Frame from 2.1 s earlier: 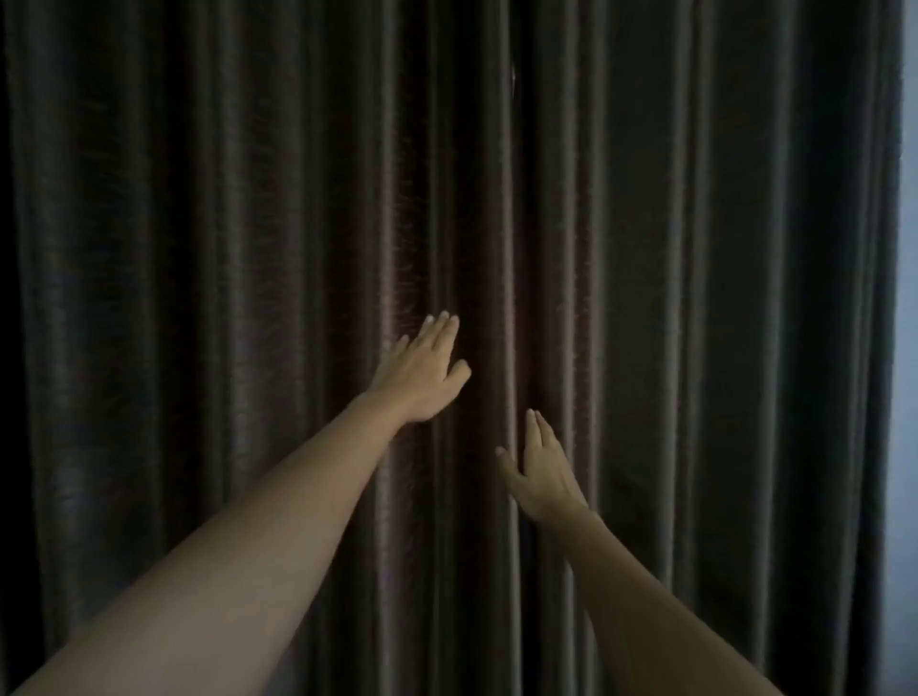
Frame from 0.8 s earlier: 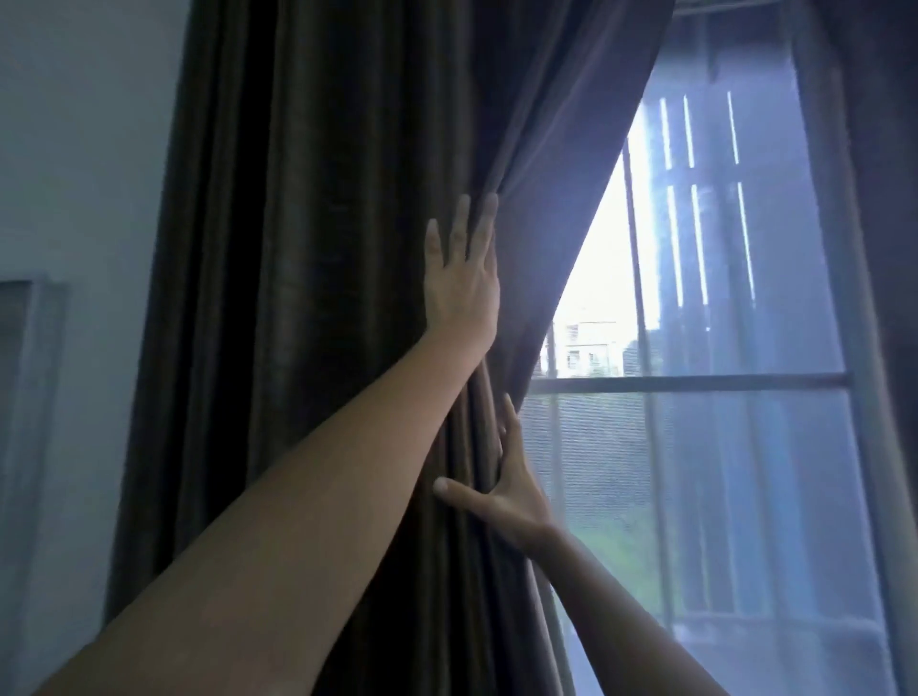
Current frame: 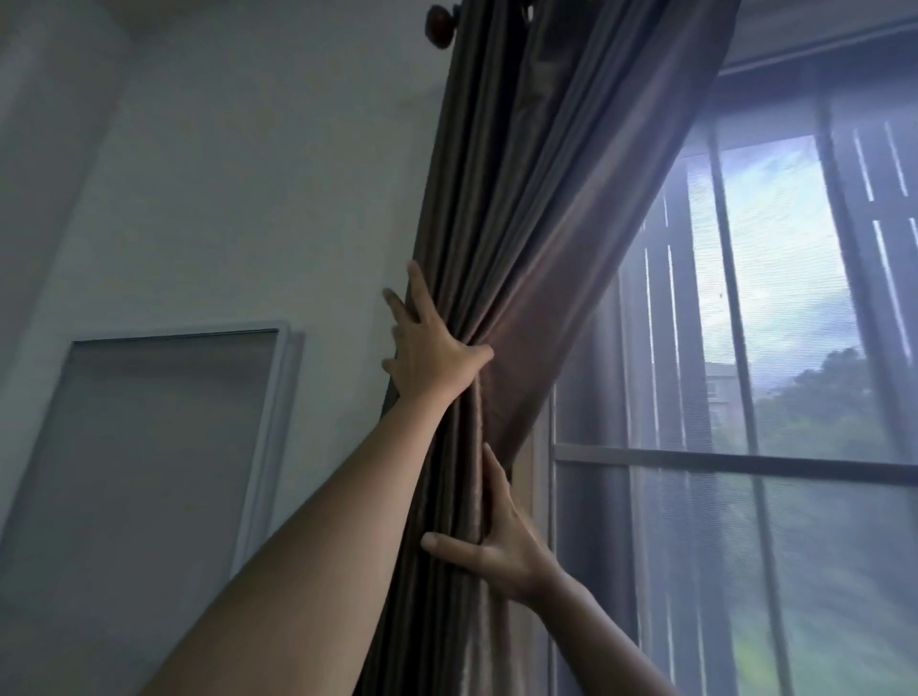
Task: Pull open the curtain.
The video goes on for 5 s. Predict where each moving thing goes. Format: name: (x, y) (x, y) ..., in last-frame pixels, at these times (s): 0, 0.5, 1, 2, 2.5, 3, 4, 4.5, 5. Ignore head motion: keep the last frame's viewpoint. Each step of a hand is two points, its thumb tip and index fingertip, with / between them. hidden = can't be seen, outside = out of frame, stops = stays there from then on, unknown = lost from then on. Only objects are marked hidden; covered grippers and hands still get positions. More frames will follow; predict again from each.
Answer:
brown curtain panel: (495, 244) (389, 300) (387, 328) (877, 521) hidden hidden hidden hidden hidden
left hand: (486, 350)/(407, 263) (384, 344)/(358, 344) (395, 376)/(358, 365) outside outside unknown
right hand: (415, 539)/(478, 435) (280, 531)/(334, 437) (257, 628)/(338, 491) outside unknown

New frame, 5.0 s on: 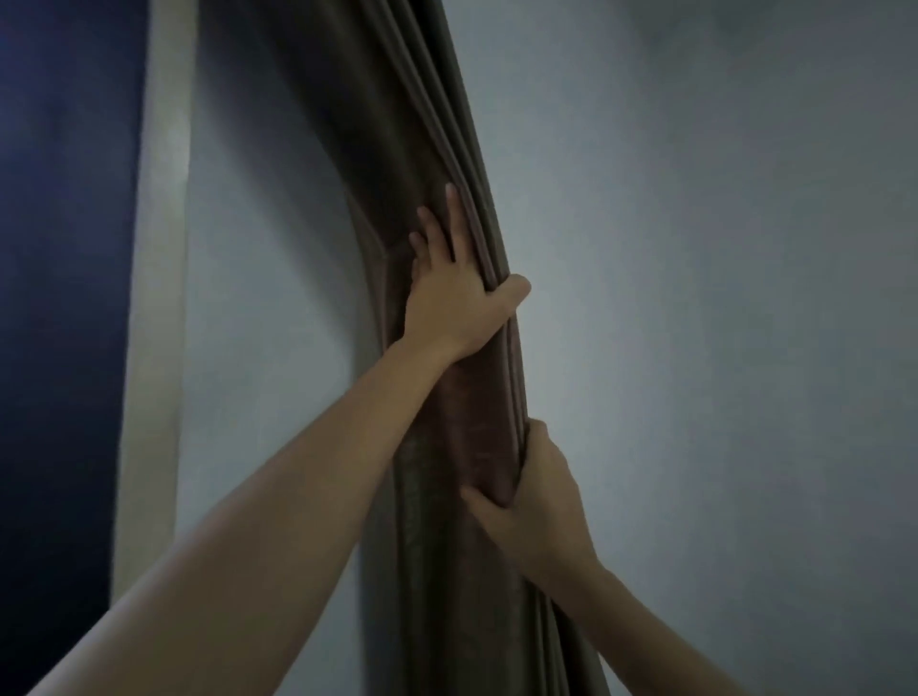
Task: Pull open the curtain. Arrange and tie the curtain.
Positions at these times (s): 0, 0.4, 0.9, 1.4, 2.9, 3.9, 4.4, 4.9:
brown curtain panel: (445, 287) (308, 330) outside hidden outside hidden outside hidden
left hand: (515, 276)/(438, 186) (380, 394)/(297, 276) outside unknown
right hand: (450, 485)/(490, 431) (413, 687)/(325, 497) outside/(271, 571) outside/(76, 691) unknown

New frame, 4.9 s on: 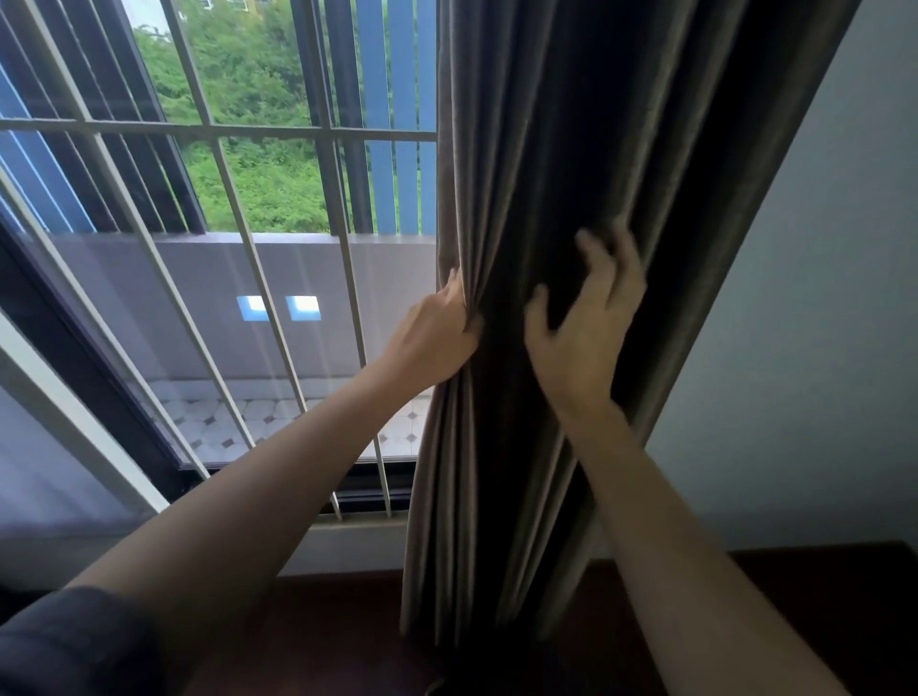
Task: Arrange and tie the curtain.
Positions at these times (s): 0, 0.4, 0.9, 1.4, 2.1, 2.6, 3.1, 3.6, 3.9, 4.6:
brown curtain panel: (559, 273) (568, 263) (587, 253) (571, 272) (590, 265) (567, 258) (541, 253) (539, 246) (536, 236) (525, 224)
left hand: (471, 310)/(464, 291) (479, 307)/(489, 276) (535, 323)/(520, 305) (489, 314)/(483, 290) (538, 315)/(528, 301) (486, 323)/(493, 322) (517, 318)/(527, 308) (544, 336)/(534, 321) (498, 357)/(498, 364) (482, 327)/(491, 334)
right hand: (547, 289)/(586, 235) (517, 362)/(522, 315) (489, 438)/(483, 365) (558, 303)/(602, 244) (499, 425)/(497, 368) (616, 312)/(679, 250) (523, 406)/(513, 366) (498, 438)/(483, 372) (581, 266)/(567, 266) (589, 233)/(558, 246)

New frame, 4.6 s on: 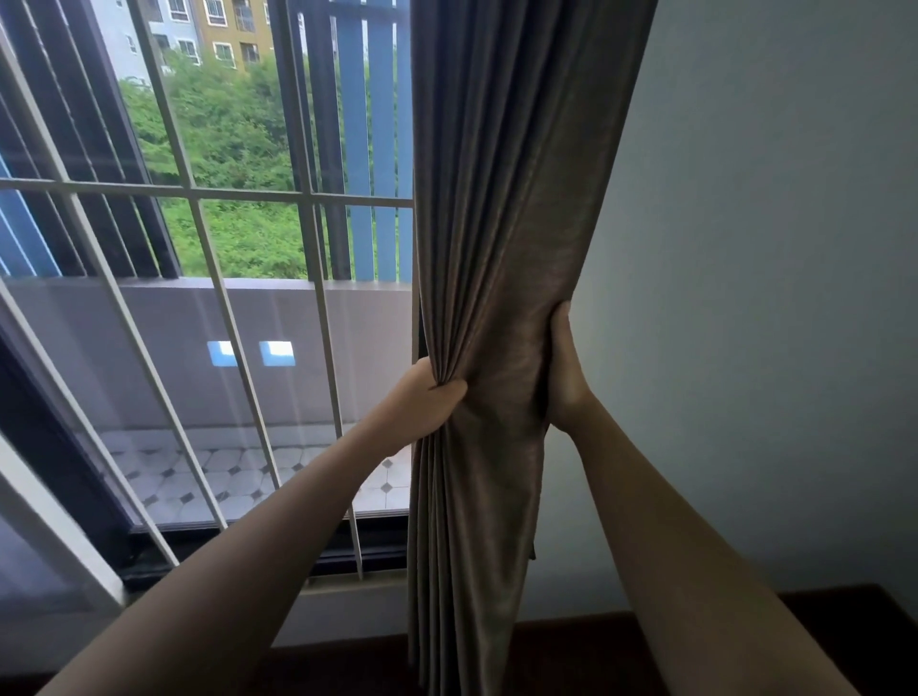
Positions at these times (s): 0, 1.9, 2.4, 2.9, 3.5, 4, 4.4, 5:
brown curtain panel: (495, 287) (531, 296) (540, 300) (562, 321) (673, 323) (634, 323) (563, 326) (503, 336)
brown fabric tieback strap: (536, 455) (536, 455) (536, 455) (541, 459) (545, 463) (489, 427) (424, 448) (408, 484)
left hand: (455, 385)/(463, 392) (544, 364)/(526, 341) (554, 368)/(534, 343) (569, 401)/(578, 371) (560, 434)/(548, 432) (502, 427)/(493, 429) (461, 418)/(440, 419) (444, 439)/(428, 448)
right hand: (554, 299)/(527, 305) (495, 417)/(470, 417) unknown

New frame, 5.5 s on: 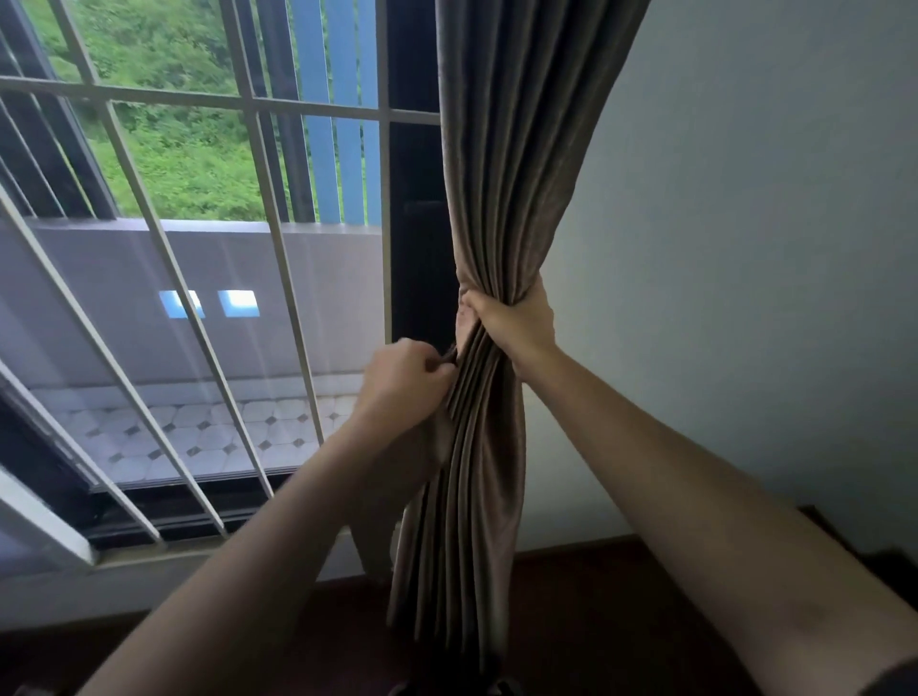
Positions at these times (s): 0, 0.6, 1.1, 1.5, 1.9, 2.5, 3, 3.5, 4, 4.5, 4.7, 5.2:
brown curtain panel: (499, 265) (509, 255) (508, 244) (499, 234) (491, 246) (526, 261) (547, 266) (572, 257) (574, 249) (527, 255) (524, 253) (505, 255)
brown fabric tieback strap: (402, 466) (534, 440) (537, 409) (554, 393) (543, 394) (561, 353) (526, 388) (545, 403) (548, 398) (503, 393) (505, 395) (441, 352)
left hand: (457, 365)/(452, 383) (533, 384)/(526, 402) (527, 389)/(524, 382) (541, 358)/(473, 346) (503, 347)/(476, 355) (527, 362)/(503, 375) (547, 400)/(528, 367) (538, 400)/(521, 366) (521, 371)/(533, 335) (474, 356)/(472, 355) (471, 356)/(463, 364) (432, 358)/(413, 356)
right hand: (462, 287)/(505, 265) (472, 264)/(496, 268) (473, 249)/(493, 264) (476, 244)/(506, 235) (507, 314)/(507, 265) (554, 356)/(553, 345) (540, 375)/(540, 344) (520, 373)/(532, 341) (525, 375)/(532, 342) (485, 364)/(505, 342) (488, 370)/(510, 342) (462, 291)/(549, 231)

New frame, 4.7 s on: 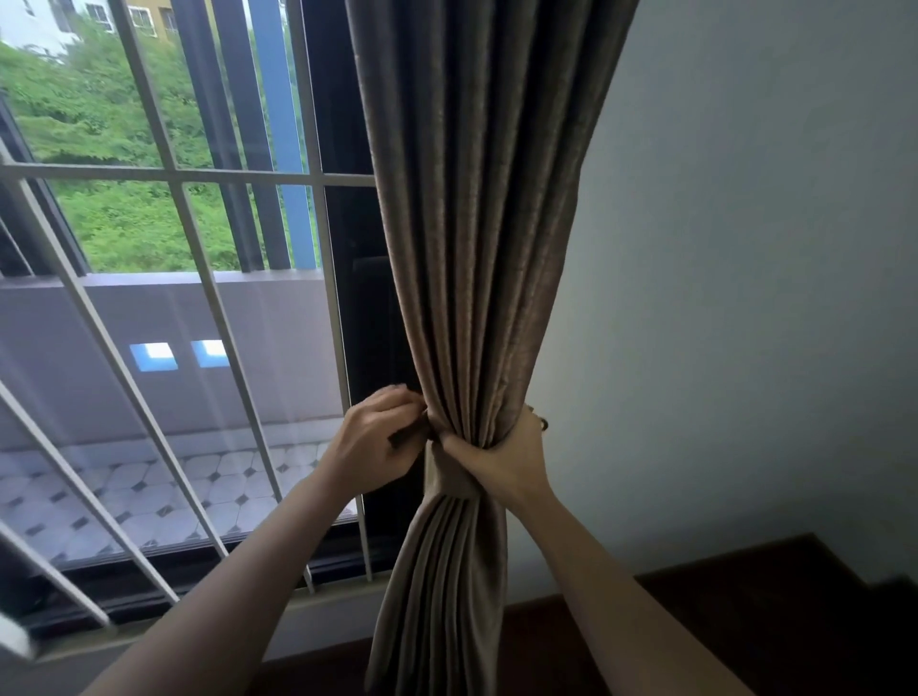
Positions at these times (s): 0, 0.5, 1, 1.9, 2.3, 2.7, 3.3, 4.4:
brown curtain panel: (473, 309) (450, 313) (470, 292) (446, 298) (443, 289) (434, 292) (425, 283) (435, 309)
brown fabric tieback strap: (448, 471) (387, 418) (396, 405) (470, 409) (451, 405) (465, 406) (471, 423) (456, 435)
left hand: (426, 417)/(418, 426) (387, 420)/(367, 418) (348, 409)/(332, 416) (489, 434)/(464, 427) (479, 390)/(402, 377) (473, 390)/(404, 377) (483, 408)/(409, 392) (486, 415)/(423, 391)
right hand: (442, 434)/(464, 402) (406, 353)/(496, 286) (453, 301)/(531, 234) (416, 313)/(456, 280) (422, 313)/(485, 224) (513, 412)/(503, 432) (516, 390)/(511, 377) (501, 414)/(499, 404)

